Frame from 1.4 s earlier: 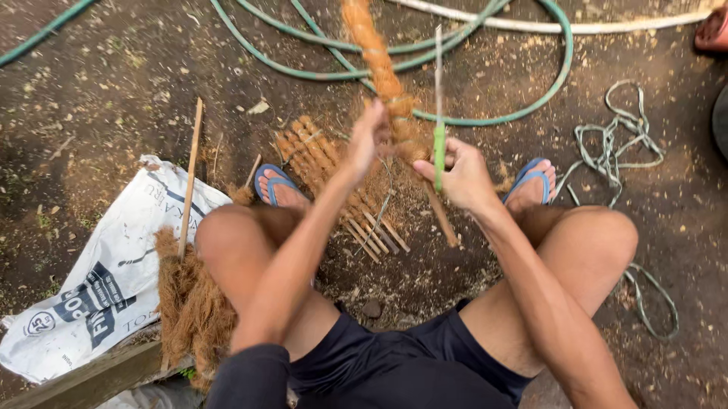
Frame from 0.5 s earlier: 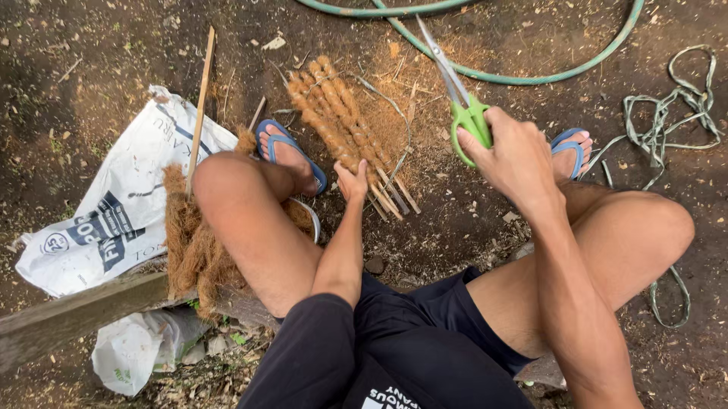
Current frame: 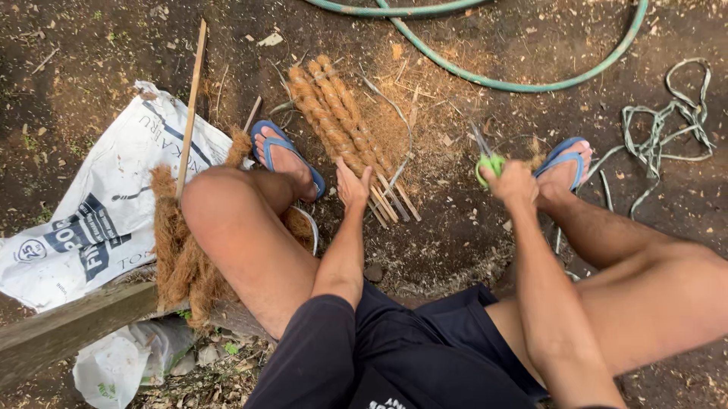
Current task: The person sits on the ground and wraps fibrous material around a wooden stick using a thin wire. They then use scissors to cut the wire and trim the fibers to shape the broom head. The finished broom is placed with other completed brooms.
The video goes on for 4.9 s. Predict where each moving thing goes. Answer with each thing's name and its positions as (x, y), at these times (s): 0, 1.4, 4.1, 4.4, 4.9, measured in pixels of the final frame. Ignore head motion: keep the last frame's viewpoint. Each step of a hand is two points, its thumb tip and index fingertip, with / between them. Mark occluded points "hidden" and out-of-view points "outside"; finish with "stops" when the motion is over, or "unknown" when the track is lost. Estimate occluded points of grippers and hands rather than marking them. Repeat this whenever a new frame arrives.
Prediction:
green-handled scissors: (486, 156) (499, 194) stops
wire-bound coir pole: (336, 139) (351, 142) stops
loosely wrapped coir pole: hidden hidden (87, 123) (275, 32) outside
thin wire: (398, 116) (453, 96) (478, 153) stops
left hand: (371, 167)/(336, 155) (444, 158)/(443, 157) (118, 140)/(72, 119) (277, 57)/(256, 16) outside
right hand: (478, 165)/(500, 176) (505, 63)/(497, 71) unknown

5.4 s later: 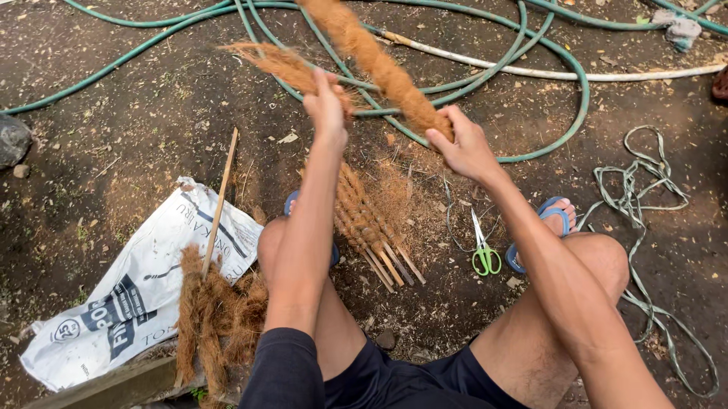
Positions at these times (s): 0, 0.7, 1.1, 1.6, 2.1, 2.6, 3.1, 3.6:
loosely wrapped coir pole: (387, 74) (425, 92) (386, 128) (415, 121) (485, 110) (466, 136) (411, 166) (423, 179)
loose tuft of coir fiber: (284, 68) (188, 277) hidden hidden hidden hidden hidden hidden
left hand: (315, 70)/(334, 82) (200, 270)/(175, 287) (317, 90)/(320, 93) (405, 120)/(426, 111) (462, 157)/(462, 140) (467, 156)/(459, 138) (373, 97)/(347, 93) (359, 87)/(351, 104)
right hand: (429, 133)/(435, 124) (444, 130)/(452, 112) (409, 169)/(405, 155) (444, 156)/(445, 129) (477, 134)/(491, 103) (459, 132)/(475, 103) (418, 193)/(420, 184) (464, 218)/(474, 212)

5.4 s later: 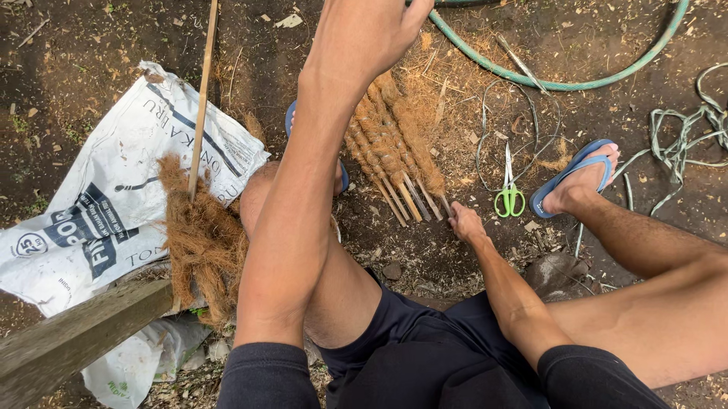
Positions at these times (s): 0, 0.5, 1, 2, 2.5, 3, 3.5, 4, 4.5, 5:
wire-bound coir pole: (384, 142) (384, 142) (388, 148) (394, 93) (466, 73) (454, 36) (481, 23) (467, 23) (379, 137) (379, 137)
loosely wrapped coir pole: (414, 139) (375, 121) stops
bare wooden stick: (204, 97) (204, 97) (204, 97) (204, 97) (204, 97) (204, 97) (204, 97) (204, 97) (204, 97) (187, 81)
right hand: (450, 217)/(451, 218) (445, 190)/(455, 185) (415, 183)/(419, 190) (406, 184)/(399, 160) (509, 15)/outside (462, 71)/(457, 35) (458, 61)/(468, 32) (451, 67)/(464, 44) (413, 91)/(424, 54) (454, 134)/(447, 119)

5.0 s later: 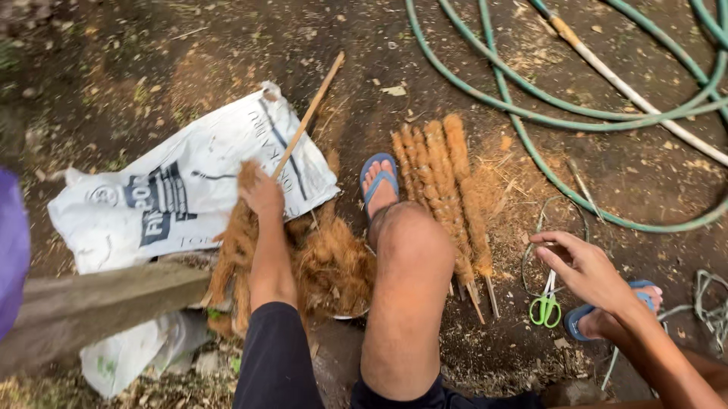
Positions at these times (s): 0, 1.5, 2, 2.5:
bare wooden stick: (305, 119) (663, 198) (643, 211) (626, 217)
left hand: (276, 182)/(258, 169) (584, 170)/(626, 145) (623, 133)/(592, 143) unknown
right hand: (539, 254)/(533, 238) (589, 197)/(577, 195) (561, 187)/(547, 194) (555, 204)/(560, 203)

